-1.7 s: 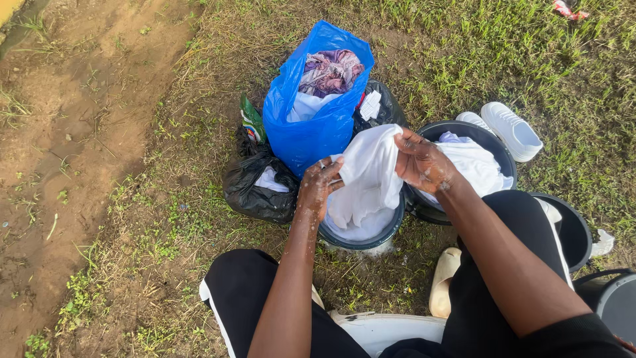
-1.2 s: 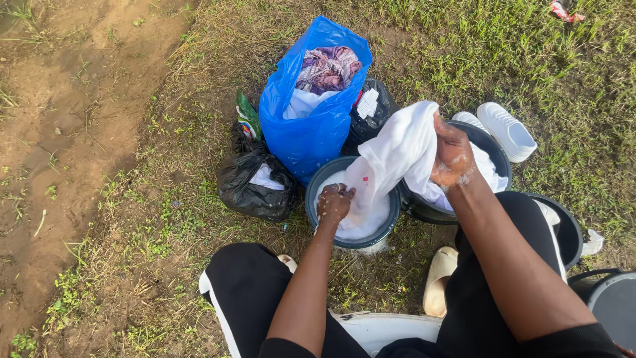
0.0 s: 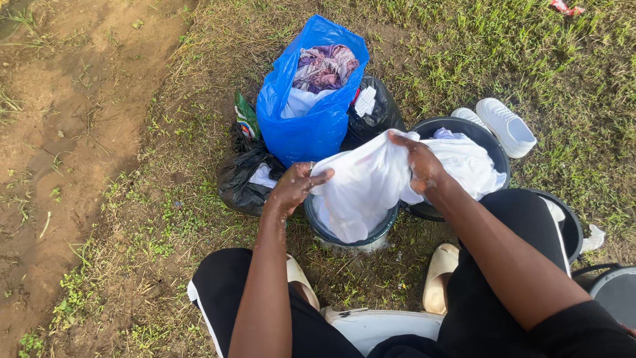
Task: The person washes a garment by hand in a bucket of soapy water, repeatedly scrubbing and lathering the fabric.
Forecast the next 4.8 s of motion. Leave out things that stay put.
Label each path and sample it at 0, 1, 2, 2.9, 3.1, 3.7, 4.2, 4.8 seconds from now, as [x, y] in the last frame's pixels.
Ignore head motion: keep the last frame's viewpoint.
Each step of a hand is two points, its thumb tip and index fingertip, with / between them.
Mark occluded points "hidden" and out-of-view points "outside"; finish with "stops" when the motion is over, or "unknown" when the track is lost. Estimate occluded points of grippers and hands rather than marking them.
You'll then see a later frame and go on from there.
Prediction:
wet white garment: [362, 184] [355, 199] [354, 186] [342, 193] [346, 191] [356, 177] [354, 189] [343, 198]
left hand: [334, 174]/[336, 169] [344, 162]/[342, 164] [321, 169]/[326, 169] [331, 170]/[345, 172] [334, 161]/[344, 163] [329, 182]/[326, 160] [337, 168]/[334, 171] [347, 174]/[348, 175]
right hand: [389, 138]/[378, 146] [327, 190]/[331, 187] [369, 180]/[363, 185] [341, 183]/[341, 177] [359, 195]/[361, 188] [389, 148]/[374, 151] [368, 151]/[363, 156] [333, 195]/[332, 191]

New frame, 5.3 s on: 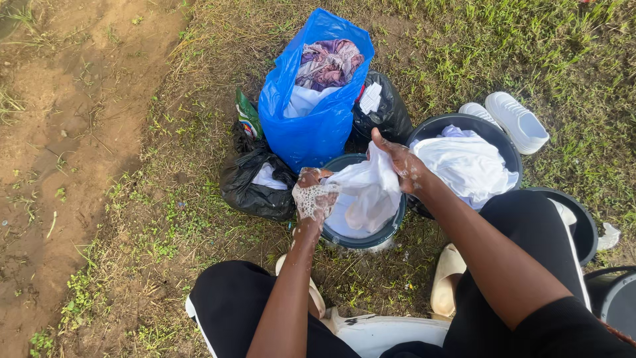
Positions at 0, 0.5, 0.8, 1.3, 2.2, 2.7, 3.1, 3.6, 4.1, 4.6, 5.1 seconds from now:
wet white garment: [366, 187] [355, 188] [326, 208] [349, 200] [341, 196] [363, 195] [355, 202] [361, 184] [352, 198] [354, 210] [365, 193]
left hand: [335, 184]/[331, 174] [334, 167]/[334, 165] [340, 171]/[339, 171] [346, 171]/[345, 171] [348, 160]/[334, 155] [360, 199]/[346, 171] [352, 168]/[350, 163] [327, 150]/[333, 142] [357, 171]/[355, 155] [355, 184]/[350, 162] [356, 176]/[360, 162]
right hand: [378, 135]/[372, 155] [370, 153]/[353, 156] [331, 167]/[338, 153] [352, 173]/[344, 164] [366, 207]/[368, 197] [375, 164]/[368, 166] [365, 191]/[359, 182] [390, 144]/[358, 153] [331, 164]/[343, 165] [335, 163]/[339, 168] [362, 138]/[376, 151]

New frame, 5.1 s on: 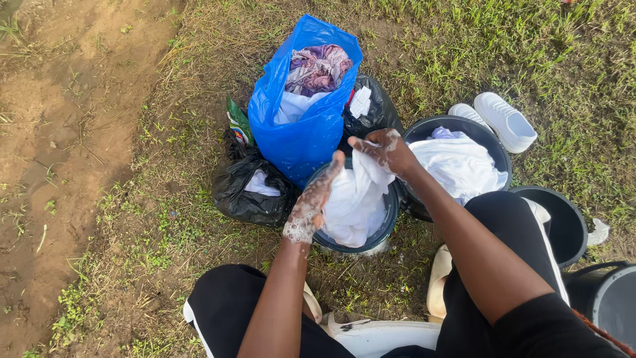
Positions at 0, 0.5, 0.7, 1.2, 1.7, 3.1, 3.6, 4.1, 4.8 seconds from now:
wet white garment: [356, 197] [346, 203] [344, 207] [327, 184] [333, 183] [353, 205] [329, 191] [330, 180] [349, 197]
left hand: [347, 181]/[349, 167] [337, 180]/[339, 167] [348, 190]/[342, 168] [292, 153]/[298, 147] [312, 162]/[325, 157] [354, 195]/[353, 180] [308, 156]/[307, 148] [319, 162]/[324, 151] [341, 185]/[344, 172]
right hand: [351, 144]/[365, 156] [358, 177]/[356, 170] [346, 174]/[342, 165] [354, 199]/[352, 177] [316, 185]/[329, 159] [350, 171]/[338, 165] [351, 205]/[353, 187] [329, 184]/[331, 165] [347, 151]/[350, 157]

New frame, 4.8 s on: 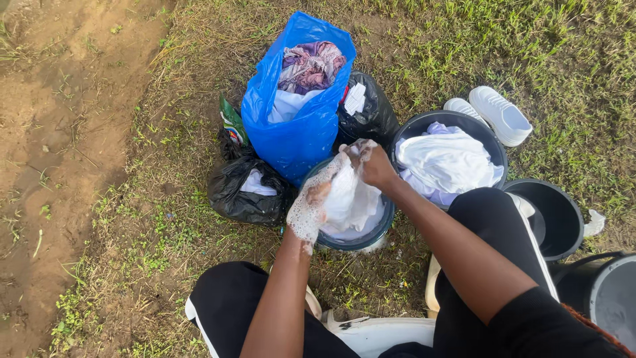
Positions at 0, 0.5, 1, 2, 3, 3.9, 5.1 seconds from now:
wet white garment: [346, 195] [340, 199] [353, 205] [336, 192] [350, 196] [339, 175] [348, 185]
left hand: [336, 183]/[340, 170] [327, 169]/[327, 162] [361, 188]/[358, 162] [342, 182]/[330, 150] [325, 161]/[336, 154] [294, 151]/[308, 150] [299, 151]/[329, 147]
right hand: [343, 148]/[346, 154] [360, 204]/[349, 190] [355, 181]/[365, 175] [323, 173]/[325, 158] [342, 144]/[347, 142] [373, 133]/[357, 137] [375, 139]/[356, 152]

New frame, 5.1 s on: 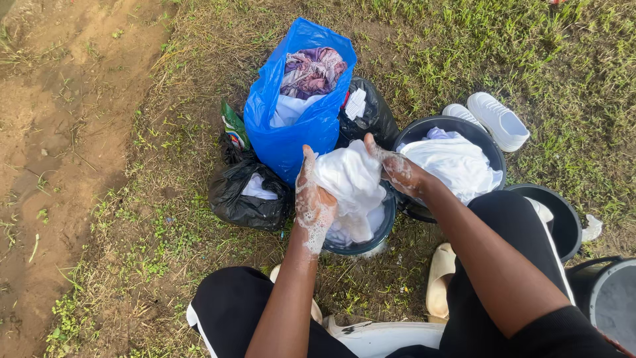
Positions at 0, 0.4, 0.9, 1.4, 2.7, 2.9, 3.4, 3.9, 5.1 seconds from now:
wet white garment: [352, 187] [348, 181] [340, 202] [360, 186] [353, 186] [351, 180] [355, 191] [345, 206] [336, 199]
left hand: [304, 152]/[333, 149] [313, 158]/[335, 154] [319, 164]/[338, 158] [334, 166]/[344, 177] [331, 161]/[343, 158] [308, 151]/[324, 145] [325, 162]/[339, 160] [336, 171]/[350, 172] [341, 171]/[348, 175]
right hand: [378, 142]/[359, 155] [374, 144]/[358, 144] [329, 187]/[335, 183] [368, 151]/[365, 150] [365, 145]/[363, 139] [372, 151]/[360, 148] [367, 158]/[346, 160] [337, 181]/[336, 175] [322, 224]/[335, 226]

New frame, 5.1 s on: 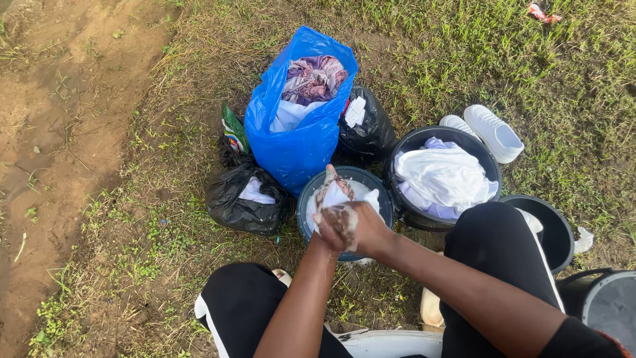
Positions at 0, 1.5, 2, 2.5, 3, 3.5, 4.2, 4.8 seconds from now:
wet white garment: [338, 201] [334, 185] [347, 172] [338, 197] [346, 212] [358, 209] [342, 194] [341, 179]
left hand: [343, 174]/[349, 179] [322, 167]/[315, 163] [305, 167]/[283, 146] [328, 167]/[337, 164] [338, 166]/[343, 167] [353, 183]/[345, 174] [268, 150]/[292, 136] [288, 153]/[300, 150]
right hand: [324, 225]/[337, 228] [360, 211]/[360, 178] [398, 141]/[388, 141] [338, 180]/[339, 186] [336, 179]/[342, 186] [356, 187]/[349, 171] [393, 154]/[378, 143] [373, 161]/[365, 165]

